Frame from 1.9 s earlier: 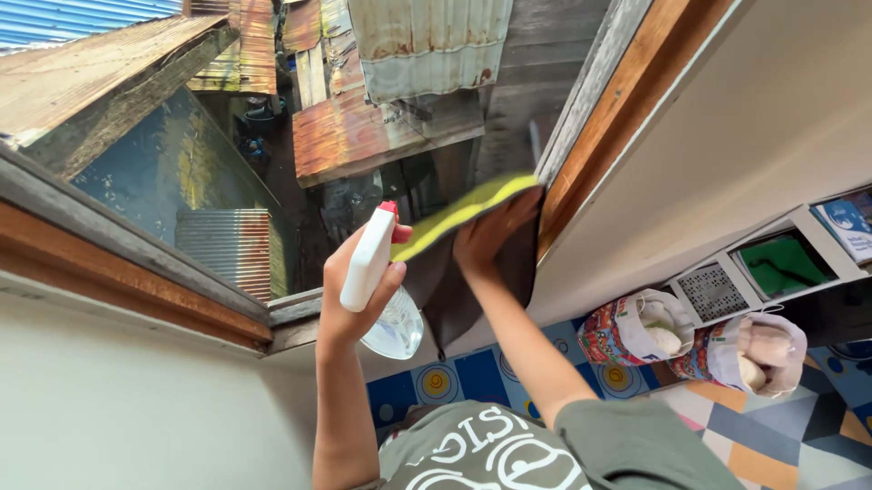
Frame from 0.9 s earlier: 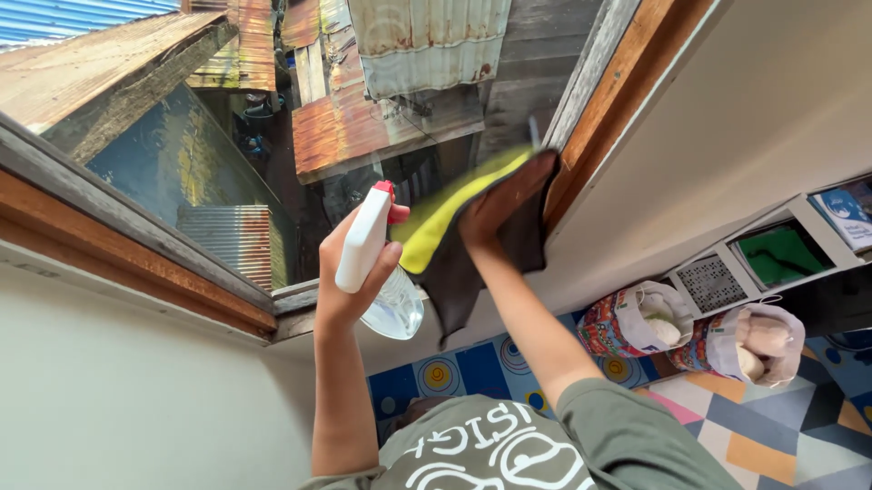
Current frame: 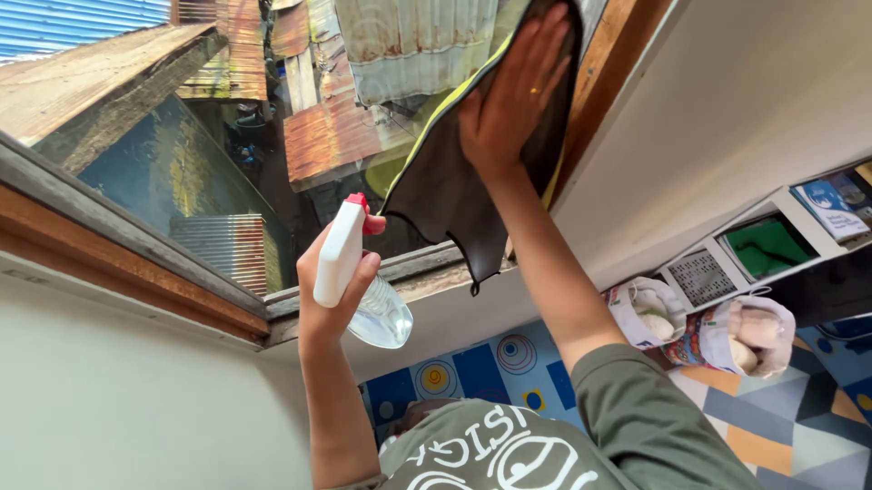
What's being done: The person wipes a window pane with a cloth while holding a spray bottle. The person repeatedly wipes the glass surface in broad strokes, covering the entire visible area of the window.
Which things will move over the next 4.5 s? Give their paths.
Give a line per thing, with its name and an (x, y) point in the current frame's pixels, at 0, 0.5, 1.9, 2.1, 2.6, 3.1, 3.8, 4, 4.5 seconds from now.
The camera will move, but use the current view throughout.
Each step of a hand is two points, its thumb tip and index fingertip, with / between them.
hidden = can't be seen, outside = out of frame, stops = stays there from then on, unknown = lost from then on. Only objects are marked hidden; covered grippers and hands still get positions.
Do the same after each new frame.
clear spray bottle with white and red trigger head: (361, 275) (355, 278) (369, 267) (356, 269) (362, 271) (347, 273) (300, 291) (284, 295) (239, 317)
dark grey and yellow cleaning cloth: (485, 144) (449, 175) (484, 204) (481, 231) (468, 216) (463, 209) (420, 206) (399, 189) (401, 207)
left hand: (375, 255)/(365, 208) (370, 258)/(356, 215) (385, 240)/(370, 192) (373, 243)/(359, 202) (384, 243)/(372, 206) (362, 246)/(350, 208) (311, 268)/(294, 228) (296, 273)/(278, 231) (253, 290)/(237, 247)
right hand: (474, 93)/(530, 37) (414, 140)/(444, 85) (483, 144)/(538, 100) (469, 190)/(520, 149) (468, 171)/(518, 132) (448, 170)/(500, 126) (387, 183)/(424, 132) (360, 154)/(402, 95) (369, 175)/(401, 124)

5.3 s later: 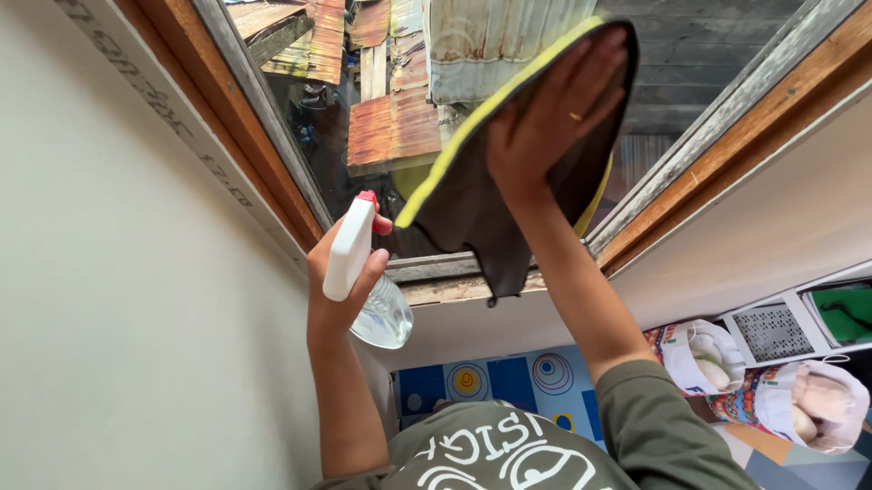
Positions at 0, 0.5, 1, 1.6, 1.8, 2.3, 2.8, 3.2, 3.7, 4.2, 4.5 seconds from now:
clear spray bottle with white and red trigger head: (367, 272) (378, 272) (351, 281) (330, 293) (325, 300) (319, 301) (316, 306) (319, 301) (312, 305) (315, 297) (315, 292)
dark grey and yellow cleaning cloth: (520, 155) (497, 210) (491, 211) (462, 231) (450, 172) (448, 235) (417, 245) (408, 193) (438, 235) (415, 251) (401, 206)
left hand: (385, 252)/(376, 209) (393, 247)/(383, 207) (365, 255)/(354, 213) (340, 267)/(321, 230) (329, 273)/(313, 230) (327, 272)/(308, 240) (327, 277)/(305, 240) (325, 276)/(307, 235) (323, 276)/(300, 239) (324, 269)/(304, 234) (326, 268)/(303, 228)
right hand: (493, 112)/(570, 50) (456, 187)/(476, 147) (447, 185)/(457, 145) (410, 212)/(390, 183) (386, 146)/(386, 90) (392, 220)/(351, 206) (368, 215)/(328, 201) (358, 164)/(314, 137) (385, 222)/(350, 201) (378, 235)/(342, 215) (352, 194)/(320, 157)

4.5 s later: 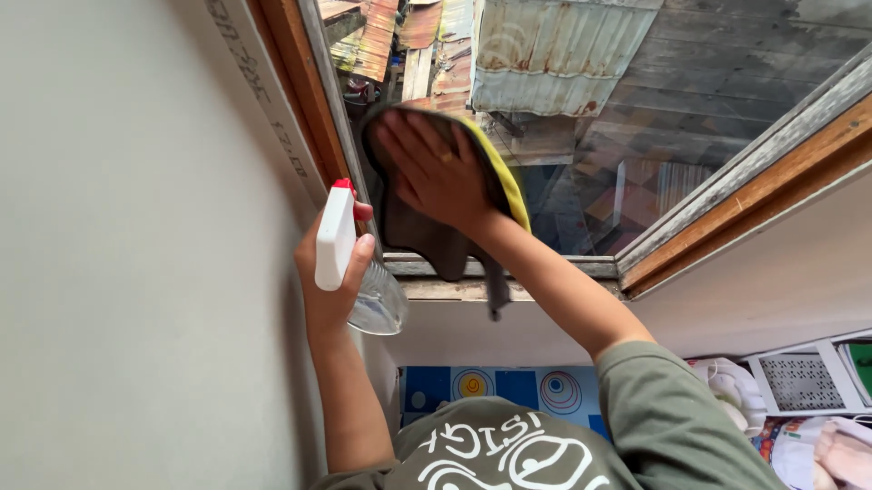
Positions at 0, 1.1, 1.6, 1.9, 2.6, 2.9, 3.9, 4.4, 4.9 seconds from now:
clear spray bottle with white and red trigger head: (357, 261) (353, 267) (367, 259) (382, 254) (403, 252) (437, 255) (520, 276) (535, 273) (557, 274)
dark grey and yellow cleaning cloth: (444, 193) (449, 251) (485, 194) (487, 264) (520, 250) (559, 201) (620, 183) (601, 194) (597, 228)
left hand: (371, 239)/(354, 199) (365, 241)/(349, 202) (383, 235)/(370, 193) (395, 230)/(386, 189) (422, 231)/(414, 189) (462, 233)/(451, 192) (540, 253)/(531, 213) (557, 251)/(547, 216) (578, 248)/(562, 204)
right hand: (399, 176)/(375, 136) (418, 233)/(391, 205) (445, 171)/(450, 126) (460, 244)/(444, 224) (486, 218)/(496, 188) (542, 166)/(586, 118) (591, 132)/(653, 83) (569, 158)/(614, 109) (575, 185)/(615, 154)

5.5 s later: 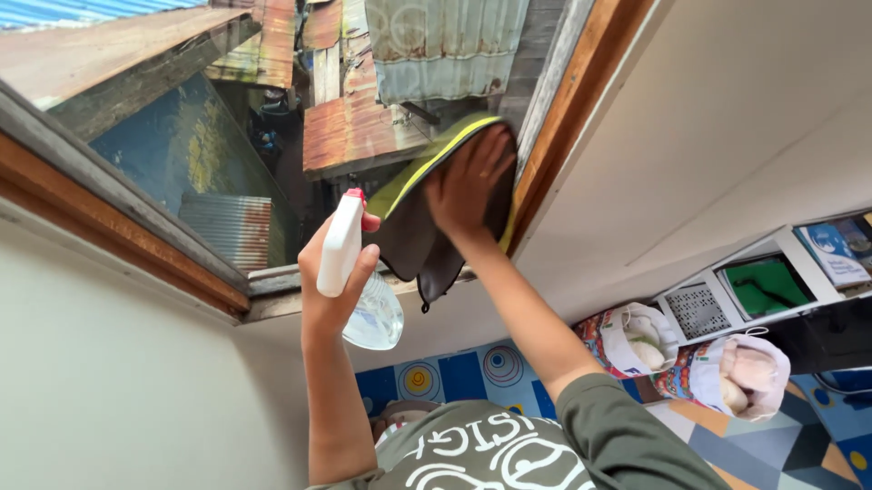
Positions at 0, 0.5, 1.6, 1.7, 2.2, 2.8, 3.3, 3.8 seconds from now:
clear spray bottle with white and red trigger head: (358, 272) (368, 251) (339, 264) (339, 265) (313, 271) (291, 266) (264, 272) (250, 277)
dark grey and yellow cleaning cloth: (447, 204) (476, 155) (461, 243) (460, 229) (445, 239) (413, 205) (443, 175) (444, 213)
left hand: (378, 248)/(365, 211) (385, 228)/(376, 184) (356, 241)/(347, 205) (354, 242)/(345, 205) (331, 248)/(320, 211) (307, 243)/(301, 205) (283, 250)/(273, 210) (270, 253)/(261, 212)
right hand: (432, 161)/(478, 124) (465, 102)/(531, 55) (446, 216)/(479, 186) (446, 197)/(484, 164) (429, 209)/(453, 178) (393, 171)/(412, 129) (420, 133)/(482, 75) (434, 178)/(461, 136)

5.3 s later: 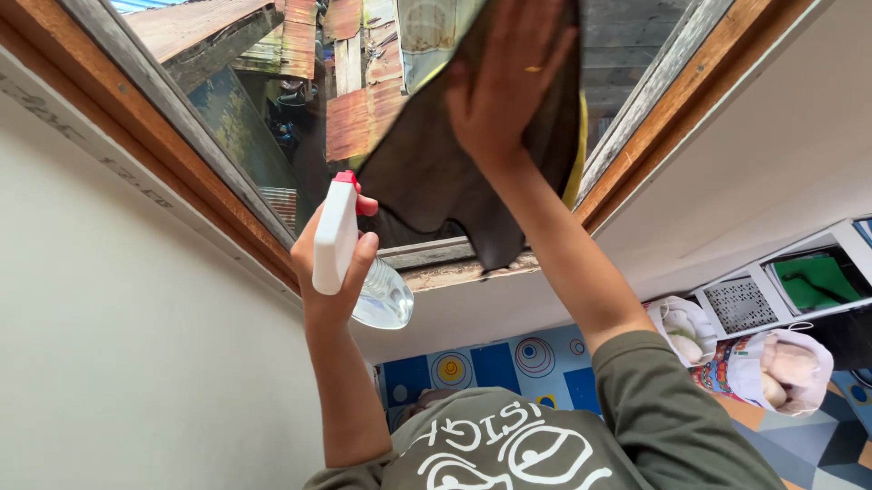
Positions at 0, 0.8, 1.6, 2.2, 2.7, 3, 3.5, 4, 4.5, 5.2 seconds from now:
clear spray bottle with white and red trigger head: (360, 257) (353, 257) (302, 270) (278, 272) (275, 278) (275, 237) (255, 191) (216, 268) (220, 286) (233, 286)
dark grey and yellow cleaning cloth: (485, 133) (481, 201) (480, 177) (431, 204) (403, 136) (449, 211) (473, 157) (383, 140) (378, 119) (379, 154)
left hand: (372, 232)/(357, 188) (364, 232)/(347, 191) (316, 245)/(300, 202) (289, 249)/(280, 209) (287, 252)/(272, 208) (296, 195)/(293, 172) (269, 131)/(265, 97) (216, 228)/(187, 178) (217, 250)/(182, 205) (230, 253)/(196, 208)
right hand: (454, 65)/(504, 2) (444, 173)/(456, 131) (483, 125)/(540, 88) (408, 169)/(444, 129) (349, 88)/(378, 23) (422, 183)/(442, 144) (479, 94)/(523, 47) (307, 107)/(305, 32) (292, 59)/outside (310, 127)/(279, 52)

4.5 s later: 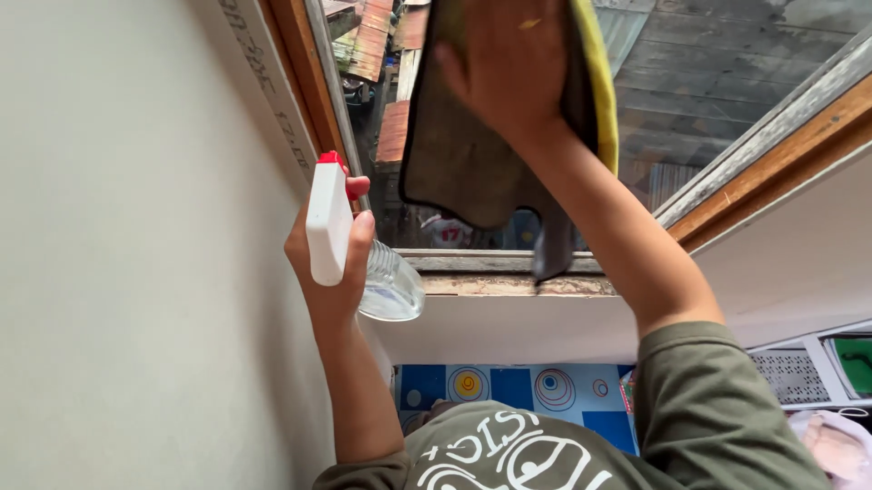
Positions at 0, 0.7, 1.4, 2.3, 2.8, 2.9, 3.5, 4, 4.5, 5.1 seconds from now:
clear spray bottle with white and red trigger head: (357, 248) (367, 249) (370, 246) (374, 251) (376, 254) (375, 254) (377, 247) (367, 255) (366, 253) (388, 237)
dark grey and yellow cleaning cloth: (507, 120) (499, 153) (489, 167) (484, 218) (476, 216) (476, 217) (465, 206) (478, 212) (497, 223) (509, 210)
left hand: (363, 213)/(338, 167) (373, 218)/(349, 172) (379, 216)/(359, 171) (386, 220)/(364, 179) (389, 223)/(367, 183) (387, 223)/(366, 184) (388, 219)/(364, 177) (380, 228)/(359, 185) (376, 226)/(356, 174) (399, 207)/(377, 156)
right hand: (442, 52)/outside (439, 117)/(435, 43) (425, 127)/(496, 79) (437, 176)/(505, 143) (431, 166)/(514, 136) (430, 168)/(515, 138) (427, 159)/(516, 129) (429, 163)/(521, 130) (446, 188)/(515, 143) (453, 188)/(491, 136)

